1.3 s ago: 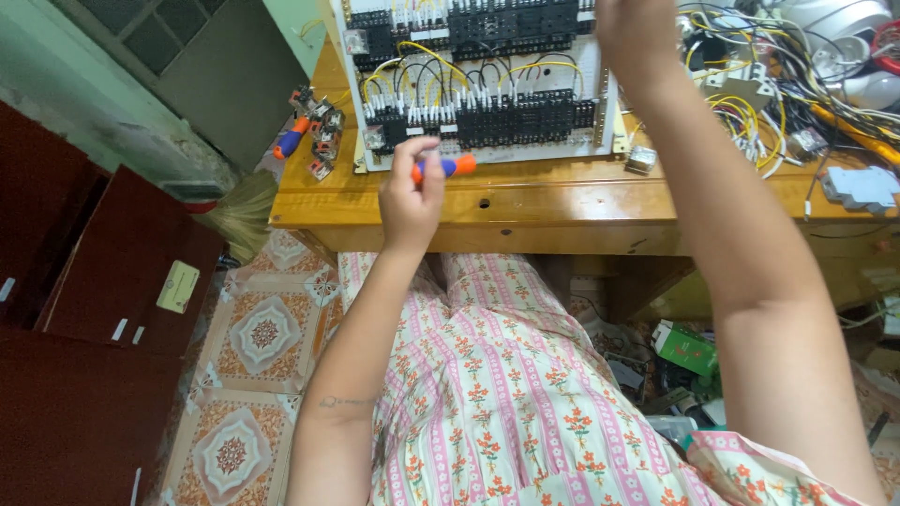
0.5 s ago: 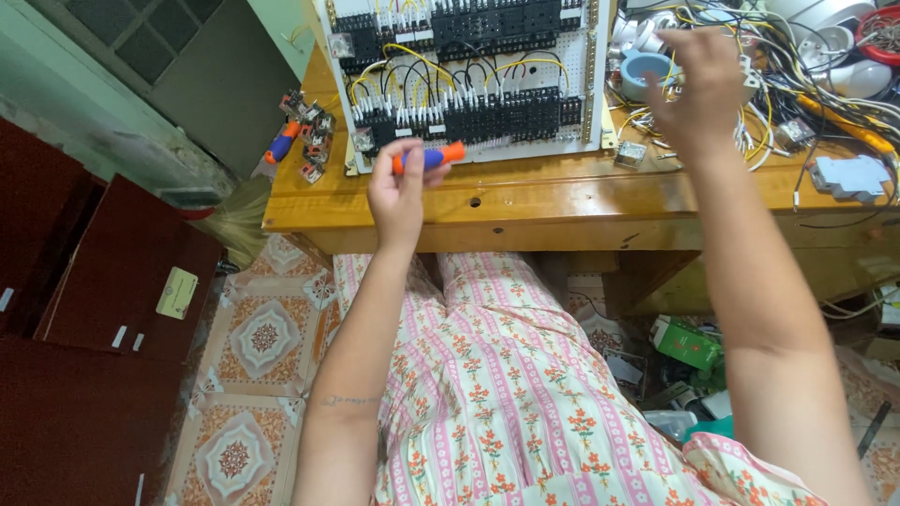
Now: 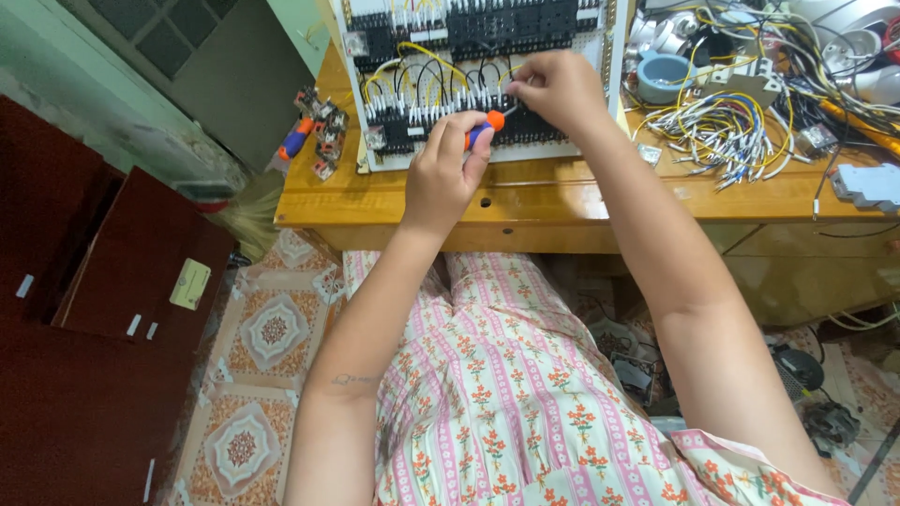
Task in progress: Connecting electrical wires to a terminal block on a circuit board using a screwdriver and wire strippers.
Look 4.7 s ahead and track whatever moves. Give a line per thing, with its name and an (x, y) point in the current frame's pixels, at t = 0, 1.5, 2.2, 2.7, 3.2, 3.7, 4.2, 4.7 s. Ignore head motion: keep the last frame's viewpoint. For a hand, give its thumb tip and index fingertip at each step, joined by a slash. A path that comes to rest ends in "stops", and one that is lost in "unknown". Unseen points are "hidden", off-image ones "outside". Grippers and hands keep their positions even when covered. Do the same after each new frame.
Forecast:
orange and blue screwdriver: (494, 122) hidden hidden (535, 101) (528, 110) (539, 117) (551, 124) hidden
left hand: (487, 137)/(482, 118) (538, 126)/(539, 69) (530, 121)/(534, 86) (530, 117)/(530, 93) (521, 121)/(521, 106) (548, 117)/(537, 90) (561, 122)/(539, 86) (549, 107)/(536, 57)
right hand: (510, 84)/(519, 88) (531, 72)/(534, 76) (759, 118)/(750, 114) (618, 95)/(615, 92) (534, 80)/(536, 85) (541, 86)/(528, 82) (535, 80)/(529, 85) (537, 84)/(551, 89)

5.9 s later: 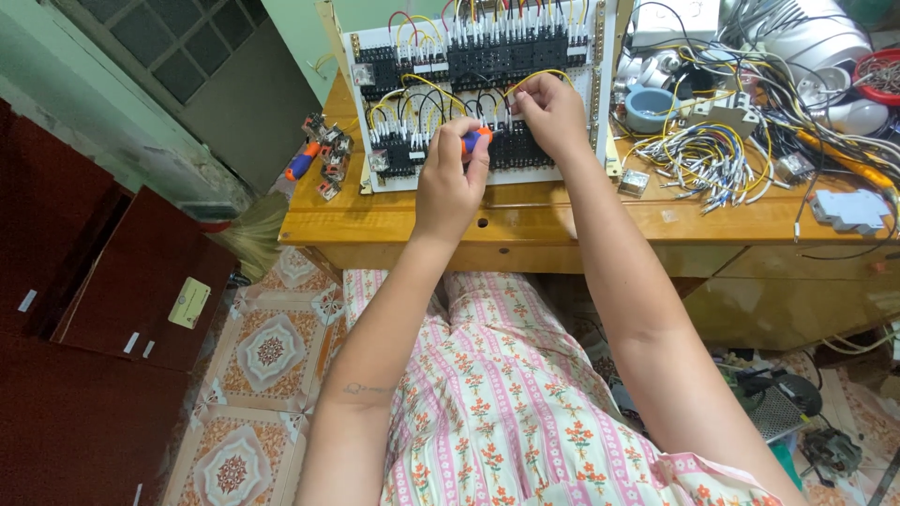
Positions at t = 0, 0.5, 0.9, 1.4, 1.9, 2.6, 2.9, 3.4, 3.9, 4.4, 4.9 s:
orange and blue screwdriver: (484, 135) (499, 135) (498, 135) (496, 134) (494, 133) (502, 136) (497, 128) (499, 131) (500, 133) (503, 139) (503, 144)
left hand: (485, 143)/(477, 125) (499, 152)/(499, 132) (516, 139)/(505, 124) (514, 153)/(509, 118) (511, 141)/(492, 120) (521, 144)/(503, 121) (511, 135)/(494, 97) (514, 143)/(517, 105) (499, 147)/(500, 116) (502, 156)/(499, 137) (502, 165)/(501, 146)
right hand: (519, 94)/(516, 96) (513, 109)/(515, 97) (511, 109)/(510, 101) (502, 105)/(506, 101) (502, 103)/(505, 104) (503, 114)/(503, 105) (503, 116)/(505, 102) (513, 115)/(508, 105) (502, 115)/(509, 103) stops

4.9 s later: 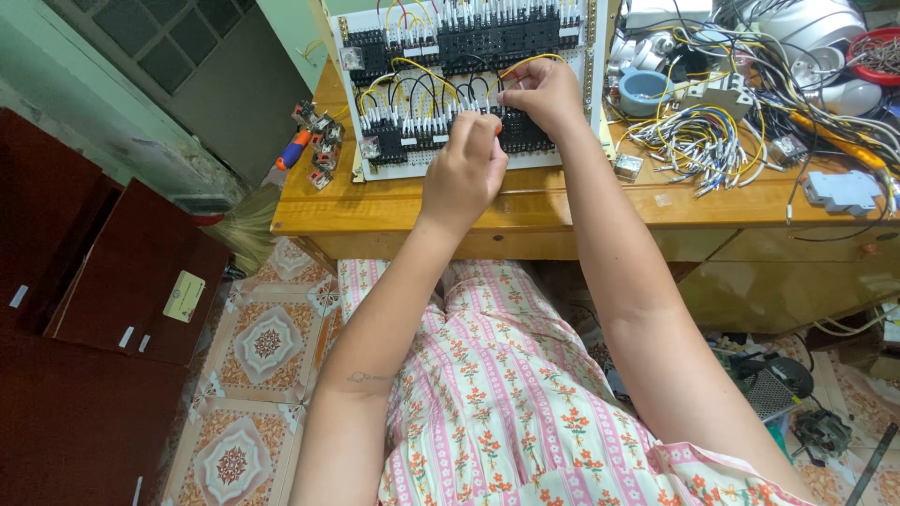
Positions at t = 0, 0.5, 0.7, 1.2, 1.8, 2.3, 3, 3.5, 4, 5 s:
left hand: (497, 150)/(496, 130) (525, 131)/(510, 113) (520, 146)/(512, 107) (522, 150)/(507, 122) (525, 156)/(506, 136) (517, 157)/(504, 142) (487, 137)/(475, 120) (520, 122)/(511, 96) (524, 125)/(513, 89) (520, 134)/(512, 75)
right hand: (495, 97)/(503, 82) (491, 98)/(503, 83) (495, 95)/(503, 82) (495, 93)/(508, 79) (496, 96)/(505, 74) (492, 108)/(498, 84) (500, 99)/(503, 81) (509, 92)/(503, 86) (506, 89)/(504, 84) (514, 90)/(516, 95)

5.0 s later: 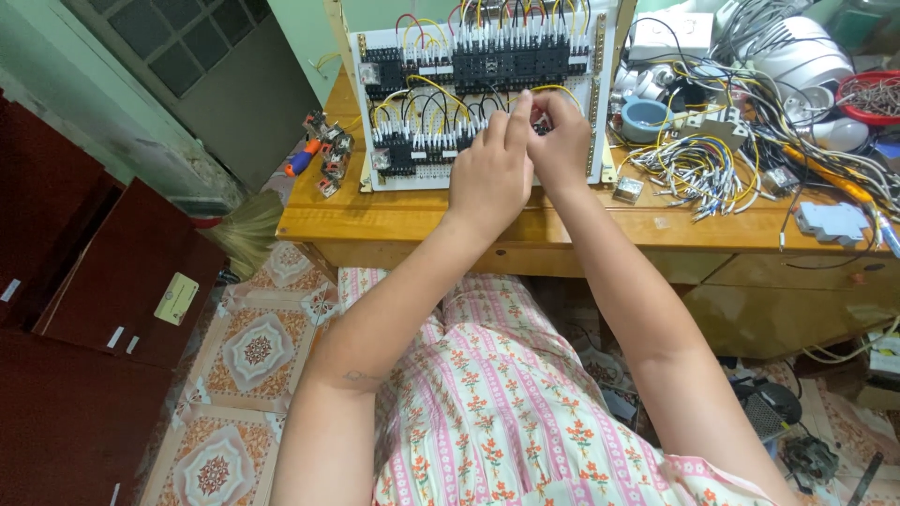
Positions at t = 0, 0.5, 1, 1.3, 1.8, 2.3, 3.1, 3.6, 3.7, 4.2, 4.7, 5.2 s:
left hand: (528, 151)/(524, 96) (528, 134)/(512, 116) (518, 134)/(515, 85) (527, 144)/(516, 118) (530, 146)/(528, 111) (531, 140)/(528, 119) (540, 123)/(520, 99) (525, 134)/(529, 88) (527, 128)/(518, 96) (533, 119)/(518, 87) (521, 123)/(530, 79) (527, 121)/(510, 98)
right hand: (524, 110)/(525, 115) (646, 121)/(659, 118) (706, 139)/(707, 139) (672, 117)/(672, 115) (508, 136)/(511, 130) (508, 132)/(513, 134) (520, 132)/(527, 149) (516, 125)/(514, 139) (521, 125)/(522, 143) (522, 127)/(521, 139) (519, 130)/(514, 135) (515, 130)/(516, 112)

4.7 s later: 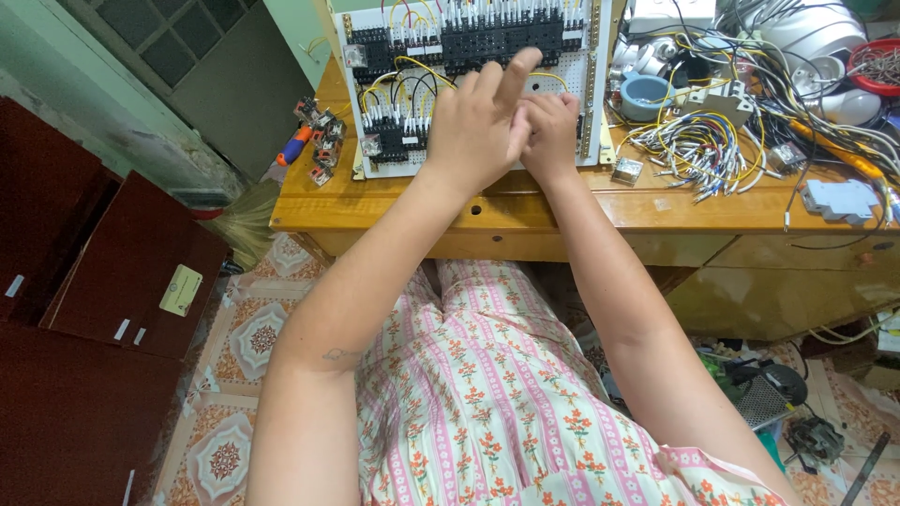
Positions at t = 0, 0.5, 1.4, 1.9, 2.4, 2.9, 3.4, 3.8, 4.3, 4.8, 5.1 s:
orange and blue screwdriver: hidden (505, 115) (492, 121) hidden hidden hidden (486, 122) (415, 280) (418, 299) (433, 306) (433, 305)
left hand: (517, 109)/(525, 63) (523, 107)/(505, 83) (487, 130)/(489, 114) (512, 129)/(509, 93) (525, 121)/(504, 87) (514, 122)/(499, 90) (497, 126)/(480, 120) (420, 305)/(412, 279) (429, 299)/(433, 309) (451, 311)/(458, 317) (450, 309)/(444, 320)
right hand: (516, 116)/(511, 121) (512, 116)/(512, 98) (501, 119)/(503, 105) (504, 118)/(506, 106) (508, 113)/(505, 117) (505, 118)/(501, 113) (508, 119)/(501, 100) (517, 115)/(505, 104) (531, 115)/(514, 107) (561, 85)/(568, 85) (563, 62)/(561, 68)

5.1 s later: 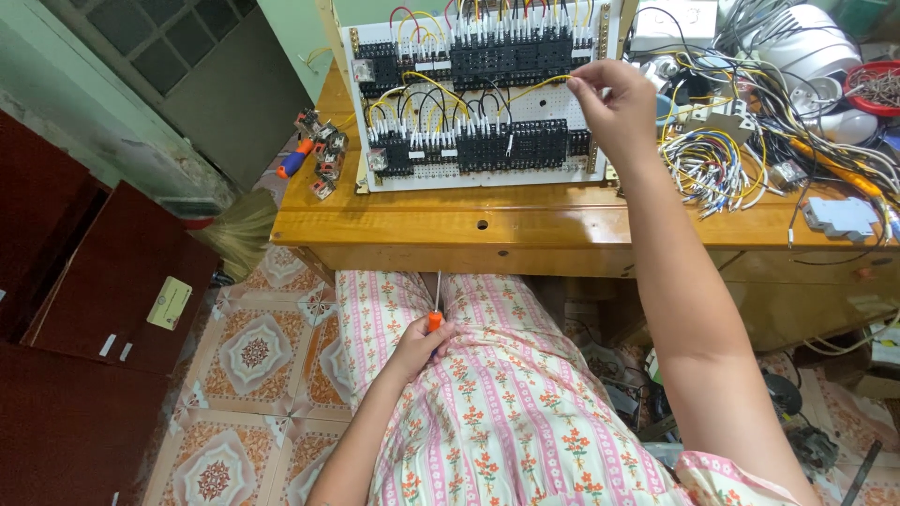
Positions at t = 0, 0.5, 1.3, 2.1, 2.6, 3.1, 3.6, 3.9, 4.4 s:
orange and blue screwdriver: (435, 319) (435, 319) (441, 160) (482, 149) (491, 147) (500, 145) (498, 181) (497, 204) (394, 329)
yellow jumper wire: (548, 80) (533, 104) (543, 97) (549, 92) (548, 95) (546, 95) (550, 96) (568, 122) (663, 133)
left hand: (451, 323)/(446, 334) (446, 331)/(443, 321) (438, 180)/(432, 162) (471, 161)/(472, 162) (508, 144)/(522, 131) (516, 159)/(510, 134) (520, 154)/(521, 134) (488, 194)/(482, 181) (369, 315)/(385, 319)
right hand: (569, 80)/(567, 85) (501, 118)/(490, 93) (495, 124)/(499, 72) (495, 118)/(501, 68) (503, 105)/(501, 67) (496, 116)/(501, 69) (496, 113)/(503, 80) (529, 126)/(535, 112) (641, 125)/(646, 120)

